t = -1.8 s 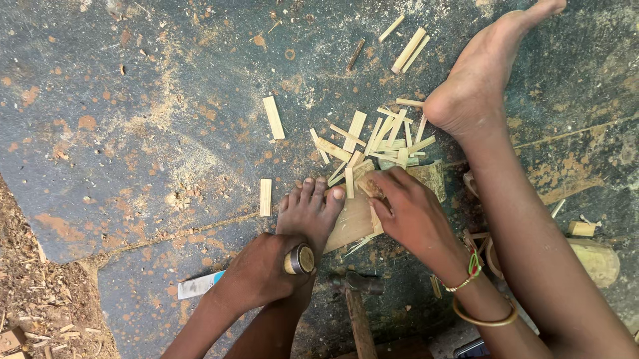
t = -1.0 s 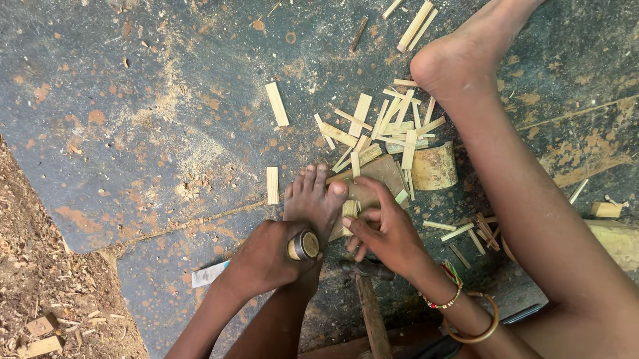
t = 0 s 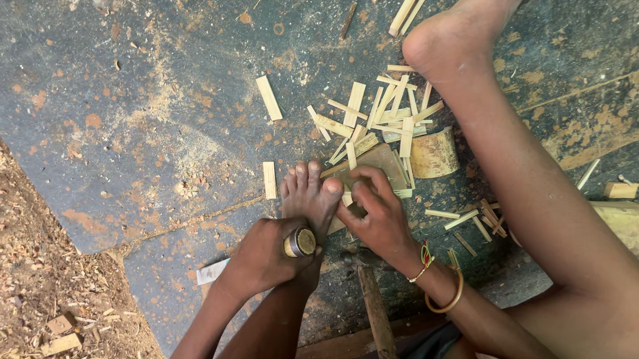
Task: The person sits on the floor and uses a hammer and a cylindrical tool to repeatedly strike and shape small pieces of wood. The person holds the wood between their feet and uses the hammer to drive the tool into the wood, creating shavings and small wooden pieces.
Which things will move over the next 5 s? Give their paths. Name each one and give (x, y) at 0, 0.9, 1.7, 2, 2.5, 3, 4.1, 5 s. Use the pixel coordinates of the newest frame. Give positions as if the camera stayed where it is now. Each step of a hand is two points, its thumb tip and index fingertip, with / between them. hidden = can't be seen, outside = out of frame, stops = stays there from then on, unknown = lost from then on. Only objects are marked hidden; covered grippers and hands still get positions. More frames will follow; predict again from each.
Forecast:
wooden-handled chisel with teal blade: (298, 243) (297, 238) (428, 322) (517, 354) (473, 350) (480, 328) (476, 344) (460, 302)
wooden-handled hammer: (372, 296) (372, 296) (372, 296) (372, 296) (372, 296) (372, 296) outside hidden
left hand: (334, 187)/(321, 165) (341, 190)/(342, 176) outside/(446, 325) outside outside/(518, 355) outside/(541, 323) outside (482, 354)/(504, 284)
right hand: (339, 208)/(356, 199) (348, 197)/(361, 195) (387, 245)/(400, 214) (374, 227)/(382, 200) (369, 206)/(376, 185) (367, 245)/(377, 218) outside outside

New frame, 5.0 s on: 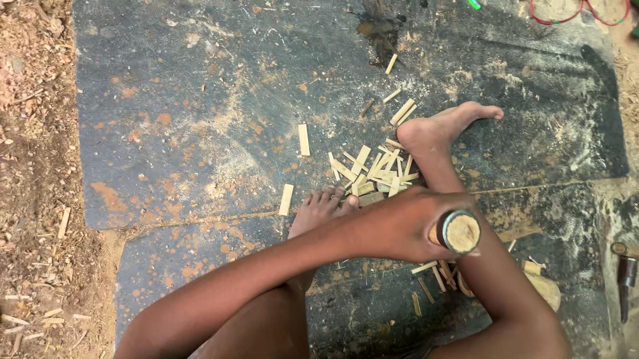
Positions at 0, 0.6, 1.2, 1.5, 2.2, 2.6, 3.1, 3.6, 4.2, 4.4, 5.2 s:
wooden-handled chisel with teal blade: (453, 230) (446, 227) (415, 219) (406, 220) (377, 231) (372, 234) (389, 244) (400, 243) (477, 264) (470, 258) (464, 258)
wooden-handled hammer: hidden hidden (521, 296) (387, 315) (391, 342) stops
left hand: (464, 256)/(475, 220) (454, 251)/(457, 221) (431, 239)/(430, 217) (432, 237)/(419, 219) (432, 241)/(407, 232) (429, 241)/(407, 233) (445, 259)/(419, 245) (455, 259)/(428, 250) (497, 291)/(505, 261) (490, 287)/(499, 253) (486, 288)/(473, 267)
right hand: (505, 120)/(464, 107) (497, 114)/(460, 103) (443, 244)/(444, 220) (369, 343)/(384, 311) (364, 230)/(368, 223) (352, 231)/(358, 222) (357, 236)/(360, 226) (354, 234)/(364, 229) (357, 249)/(368, 234) (355, 249)/(366, 232) (352, 244)/(357, 229)

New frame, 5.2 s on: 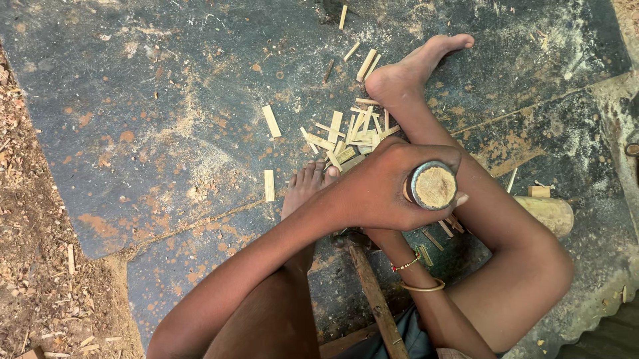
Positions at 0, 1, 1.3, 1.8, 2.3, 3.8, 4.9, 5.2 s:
wooden-handled chisel with teal blade: (429, 185) (419, 213) hidden hidden hidden (378, 112) (370, 105) (367, 113)
left hand: (458, 210)/(442, 192) (404, 172)/(431, 173) (354, 166)/(381, 165) (357, 183)/(362, 174) (378, 176)/(360, 160) (412, 127)/(393, 124) (405, 109)/(383, 113) (402, 120)/(379, 125)
right hand: (355, 207)/(356, 192) (618, 132)/(608, 72) (494, 43)/(431, 46) (500, 50)/(442, 54) (509, 50)/(472, 49) (378, 166)/(379, 165) (367, 177)/(366, 170) (368, 176)/(368, 170)

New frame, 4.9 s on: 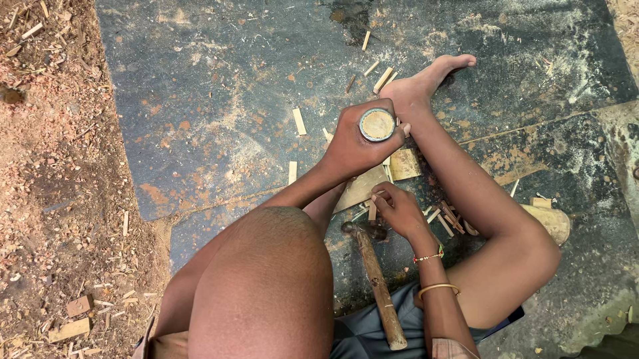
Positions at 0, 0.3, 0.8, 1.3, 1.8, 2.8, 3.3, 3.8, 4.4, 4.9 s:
wooden-handled chisel with teal blade: (376, 126) (374, 132) (391, 182) (414, 150) (391, 160) (391, 143) (398, 148) (392, 143) (400, 135) (386, 141)
left hand: (406, 131)/(387, 133) (403, 140)/(383, 143) (418, 198)/(394, 186) (434, 173)/(429, 167) (400, 151)/(399, 141) (416, 150)/(401, 149) (423, 156)/(412, 150) (419, 148)/(404, 147) (418, 149)/(408, 145) (402, 160)/(399, 147)
right hand: (374, 198)/(375, 192) (376, 197)/(377, 192) (486, 184)/(475, 178) (497, 105)/(481, 93) (408, 126)/(415, 124) (408, 178)/(407, 168) (466, 66)/(450, 66) (470, 68)/(445, 67) (469, 49)/(435, 64) (427, 137)/(417, 141)

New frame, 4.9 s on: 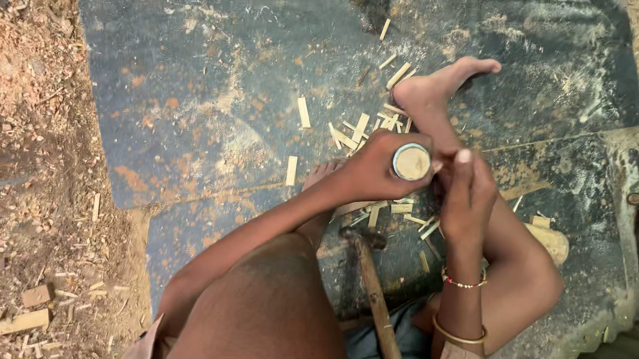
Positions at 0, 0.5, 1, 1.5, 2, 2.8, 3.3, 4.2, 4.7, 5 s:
wooden-handled chisel with teal blade: (410, 163) (380, 180) (358, 174) (352, 165) (267, 181) (305, 219) (384, 177) (463, 185) (469, 187) (463, 187)
small bamboo block: hidden hidden hidden (379, 123) (389, 113) (414, 150) (420, 150) hidden hidden hidden
left hand: (427, 187)/(424, 171) (415, 176)/(397, 180) (394, 171)/(379, 178) (378, 159)/(364, 171) (336, 193)/(357, 167) (343, 223)/(350, 211) (434, 181)/(411, 183) (493, 191)/(475, 181) (479, 202)/(488, 172) (466, 210)/(486, 175)
right hand: (455, 160)/(440, 161) (385, 203)/(390, 184) (390, 173)/(403, 148) (364, 195)/(365, 176) (349, 159)/(348, 149) (373, 193)/(375, 183) (377, 198)/(379, 173) (404, 206)/(397, 192) (402, 217)/(384, 208) (417, 210)/(406, 209)

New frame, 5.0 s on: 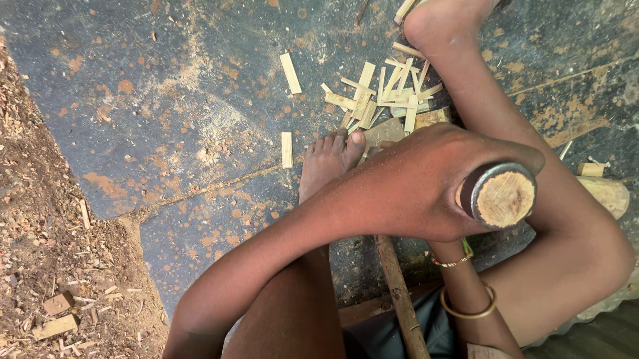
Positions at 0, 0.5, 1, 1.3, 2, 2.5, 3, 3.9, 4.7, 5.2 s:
wooden-handled chisel with teal blade: (492, 194) (502, 203) (495, 189) (492, 184) (475, 180) (458, 177) (450, 203) (451, 193) (452, 180) (364, 183)
wooden-handled hammer: (395, 279) (395, 279) (395, 279) (395, 279) (395, 279) (395, 279) (395, 279) (421, 279) outside (416, 252)
left hand: (496, 230)/(531, 175) (505, 230)/(521, 190) (502, 220)/(517, 183) (480, 218)/(491, 183) (439, 216)/(451, 170) (498, 218)/(474, 198) (489, 225)/(460, 200) (487, 225)/(465, 199) (475, 221)/(487, 187) (432, 186)/(401, 194)
right hand: (431, 181)/(418, 179) outside/(556, 149) (580, 114)/(531, 90) (528, 115)/(532, 106) (337, 112)/(364, 119) (492, 183)/(490, 157) (397, 191)/(402, 168) (393, 259)/(399, 236) (547, 349)/(583, 292) (411, 276)/(425, 236)

